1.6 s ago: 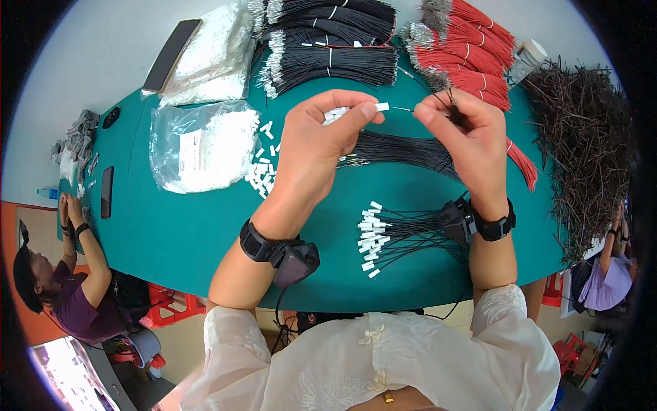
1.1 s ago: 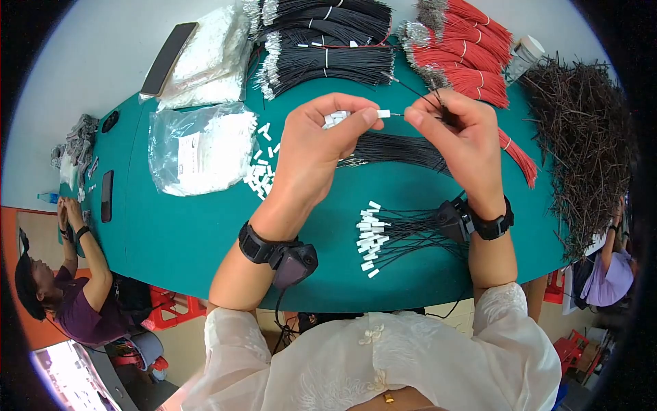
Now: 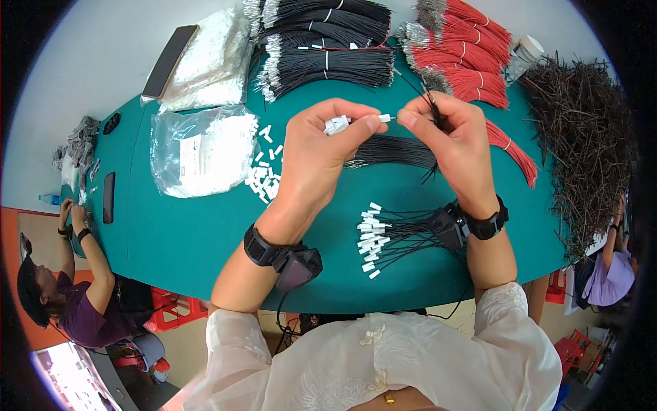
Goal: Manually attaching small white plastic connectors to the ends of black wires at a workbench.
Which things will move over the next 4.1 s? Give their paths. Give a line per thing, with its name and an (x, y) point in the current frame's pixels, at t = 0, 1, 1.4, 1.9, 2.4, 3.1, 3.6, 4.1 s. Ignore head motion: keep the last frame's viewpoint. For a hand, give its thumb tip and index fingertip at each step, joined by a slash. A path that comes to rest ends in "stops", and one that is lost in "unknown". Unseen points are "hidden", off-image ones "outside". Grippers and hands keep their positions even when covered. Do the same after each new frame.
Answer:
handful of white connectors: (337, 125) (341, 130) (332, 125) (336, 126) (336, 128) (345, 133) (346, 111) hidden
handful of black wires: (438, 118) (456, 165) (426, 132) (443, 126) (441, 120) (454, 115) stops
white plastic connector: (384, 118) (389, 135) (398, 246) stops
white plastic connector: hidden hidden hidden hidden hidden (355, 120) (362, 105) (366, 109)
left hand: (375, 119)/(375, 117) (384, 135)/(381, 135) (379, 126)/(376, 125) (375, 125)/(373, 125) (377, 124)/(375, 123) (352, 101)/(374, 101) (363, 104)/(381, 97) (354, 103)/(365, 98)
right hand: (404, 117)/(407, 121) (429, 109)/(430, 120) (417, 134)/(423, 137) (405, 129)/(407, 124) (406, 130)/(408, 126) (413, 119)/(417, 115) stops

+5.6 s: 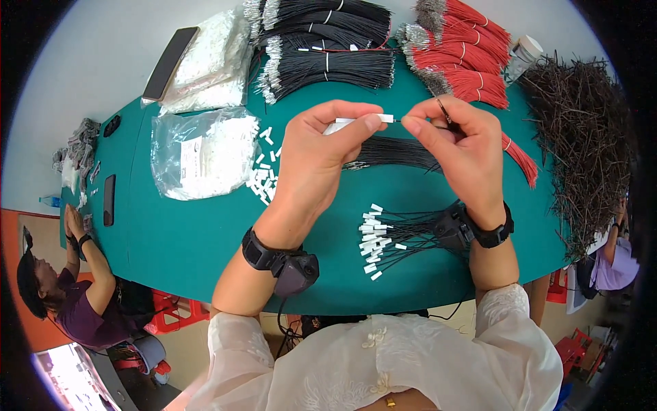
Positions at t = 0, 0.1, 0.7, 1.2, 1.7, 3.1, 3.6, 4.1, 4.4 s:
handful of black wires: (451, 124) (448, 124) (439, 124) (433, 134) (455, 125) (464, 123) stops
white plastic connector: (386, 118) (385, 118) (392, 127) (392, 218) stops
left hand: (375, 118)/(377, 111) (375, 119)/(377, 112) (379, 128)/(379, 123) (392, 141)/(390, 133) (373, 115)/(383, 109) (360, 105)/(372, 102) (361, 107)/(369, 96) (365, 112)/(368, 99) (370, 117)/(372, 104)
right hand: (410, 125)/(414, 121) (407, 125)/(413, 122) (416, 125)/(422, 121) (415, 132)/(419, 133) (414, 124)/(412, 118) (418, 121)/(422, 109) stops

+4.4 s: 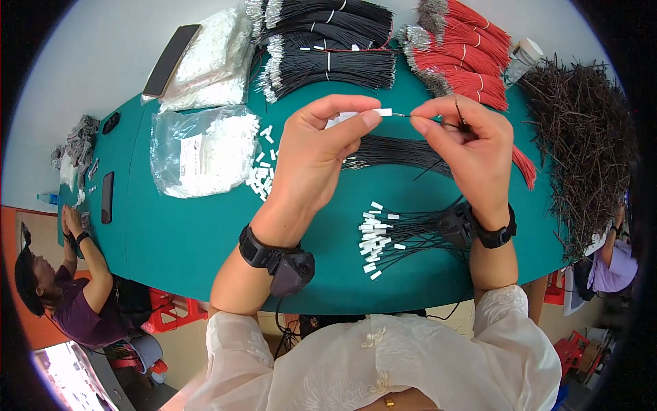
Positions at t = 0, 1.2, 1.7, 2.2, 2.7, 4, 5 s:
handful of white connectors: (340, 118) (339, 127) (341, 128) (354, 139) (337, 128) hidden (332, 124)
handful of black wires: (463, 125) (454, 130) (452, 129) (465, 168) (406, 133) (466, 130) (461, 125)
white plastic connector: (384, 112) (387, 121) (389, 122) (401, 148) (363, 180) stops
thin black wire: (446, 123) (440, 127) (438, 126) (442, 153) (406, 179) stops
left hand: (373, 117)/(375, 104) (380, 124)/(377, 113) (380, 127)/(378, 115) (393, 150)/(389, 144) (386, 129)/(379, 127) (363, 105)/(374, 97) (370, 111)/(374, 101)
right hand: (420, 124)/(423, 114) (413, 125)/(413, 118) (410, 126)/(412, 119) (452, 112)/(445, 113) (412, 141)/(415, 134) (419, 123)/(424, 120) (419, 122)/(425, 126)

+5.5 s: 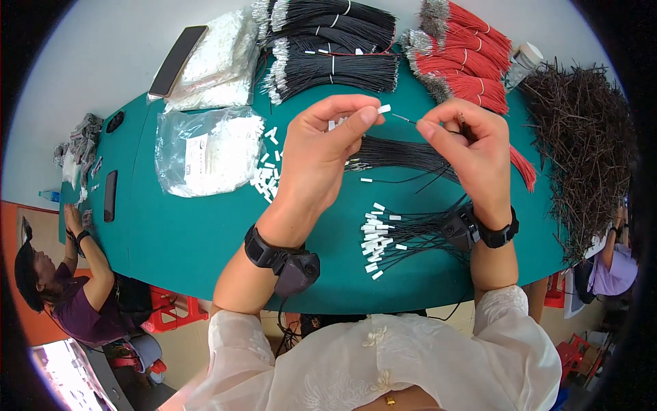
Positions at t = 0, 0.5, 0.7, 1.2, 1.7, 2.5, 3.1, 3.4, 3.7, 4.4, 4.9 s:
handful of white connectors: (336, 123) (339, 123) (338, 124) (341, 128) (344, 130) (344, 128) (349, 128) (353, 128) (348, 127) hidden hidden
handful of black wires: (463, 128) (463, 128) (463, 128) (461, 131) (456, 135) (449, 133) (424, 132) (410, 131) (411, 125) (447, 123) (450, 124)
white plastic connector: (384, 109) (387, 112) (387, 115) (394, 123) (394, 126) (394, 123) (372, 201) stops
thin black wire: (453, 130) (453, 131) (453, 131) (450, 131) (445, 132) (438, 131) (418, 205) stops
left hand: (370, 111)/(375, 100) (376, 117)/(378, 103) (377, 119)/(379, 104) (385, 128)/(386, 117) (386, 129)/(384, 118) (384, 126)/(384, 117) (395, 154)/(394, 151) (388, 122)/(389, 124) (387, 123)/(384, 123) (359, 104)/(373, 100) (370, 110)/(389, 100)

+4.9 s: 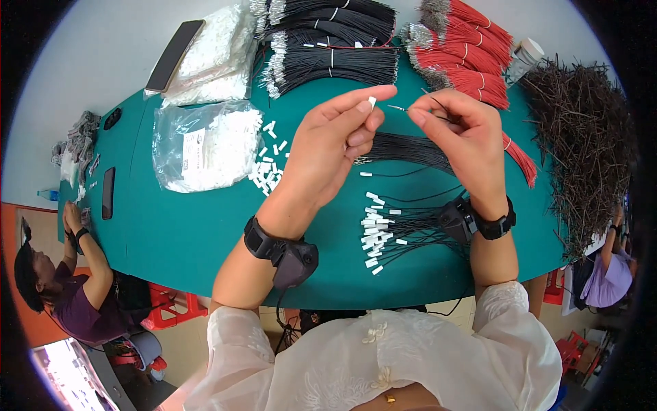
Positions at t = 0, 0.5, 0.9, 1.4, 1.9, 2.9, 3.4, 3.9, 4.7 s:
handful of white connectors: hidden hidden (343, 117) (343, 119) (345, 120) (348, 123) (353, 133) (359, 126) hidden
handful of black wires: (452, 117) (456, 116) (456, 117) (455, 120) (454, 124) (442, 127) (437, 126) hidden hidden
white plastic connector: (372, 102) (381, 103) (381, 101) (385, 106) (393, 116) (392, 117) (393, 149) (391, 203) (391, 203)
thin black wire: (441, 117) (446, 115) (446, 115) (443, 117) (443, 123) (433, 125) (424, 151) (418, 182) (418, 182)
thin black wire: hidden hidden hidden hidden hidden hidden hidden (418, 150) (366, 200)
left hand: (370, 103)/(390, 92) (375, 103)/(381, 96) (374, 102)/(378, 94) (380, 106)/(379, 97) (385, 117)/(382, 107) (387, 117)/(384, 112) (386, 145)/(381, 138) (382, 121)/(382, 122) (384, 98)/(379, 101)
right hand: (417, 116)/(416, 110) (420, 112)/(419, 104) (420, 113)/(420, 106) (423, 115)/(423, 109) (422, 122)/(426, 116) (410, 124)/(414, 117) (435, 131)/(435, 131) (390, 158)/(390, 154) (336, 213)/(339, 201)

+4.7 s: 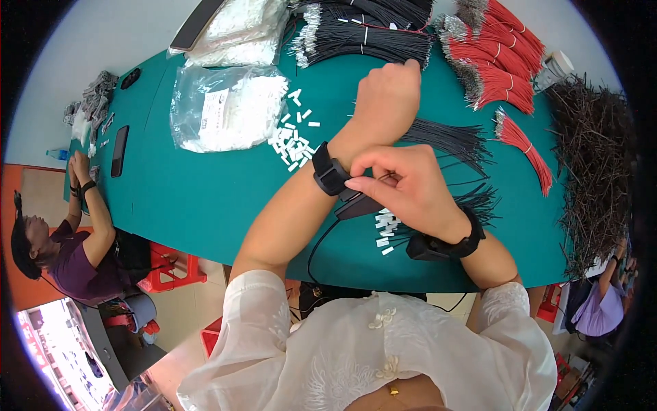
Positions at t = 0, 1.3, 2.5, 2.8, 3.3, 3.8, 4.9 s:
handful of white connectors: hidden (388, 101) hidden hidden (383, 87) (380, 89) (377, 92)
white plastic connector: hidden hidden (408, 74) (419, 76) (425, 85) (429, 93) (427, 98)
thin black wire: (388, 176) (465, 110) (487, 114) (495, 111) (492, 112) (489, 115) (479, 117)
left hand: (414, 81)/(409, 84) (402, 78)/(416, 78) (412, 76)/(425, 70) (414, 79)/(422, 70) (418, 84)/(425, 81) (423, 92)/(427, 84) (421, 100)/(422, 92)
right hand: (356, 185)/(361, 174) (446, 97)/(440, 97) (454, 97)/(456, 93) (464, 93)/(465, 90) (461, 98)/(463, 95) (460, 101)/(463, 99) (448, 104)/(453, 101)

